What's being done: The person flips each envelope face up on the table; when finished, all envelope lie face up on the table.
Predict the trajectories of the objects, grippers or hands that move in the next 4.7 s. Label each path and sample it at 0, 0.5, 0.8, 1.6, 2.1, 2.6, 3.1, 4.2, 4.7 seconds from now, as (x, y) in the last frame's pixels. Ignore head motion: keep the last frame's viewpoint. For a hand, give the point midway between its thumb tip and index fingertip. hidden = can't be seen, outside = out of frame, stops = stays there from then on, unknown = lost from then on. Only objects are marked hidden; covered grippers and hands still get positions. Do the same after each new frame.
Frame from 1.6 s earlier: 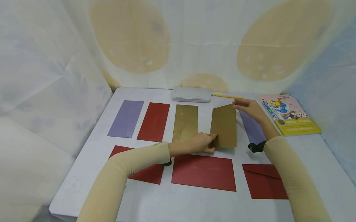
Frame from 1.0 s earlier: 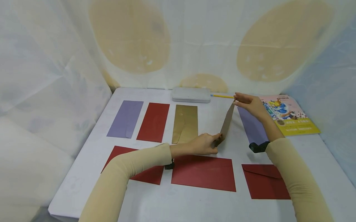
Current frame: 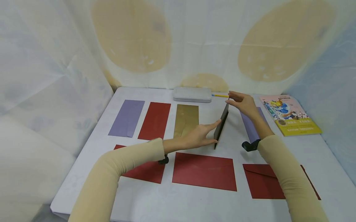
left hand: (220, 131) (216, 129) (214, 129) (209, 132) (211, 134) (210, 137) (212, 137) (214, 139) (227, 141)
right hand: (228, 96) (232, 106) (229, 115) (228, 118) (229, 118) (229, 119) (230, 125) (227, 123) (242, 121)

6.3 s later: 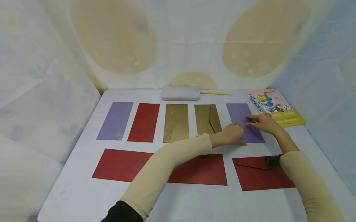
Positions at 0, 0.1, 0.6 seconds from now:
right hand: (247, 120) (247, 121) (250, 114)

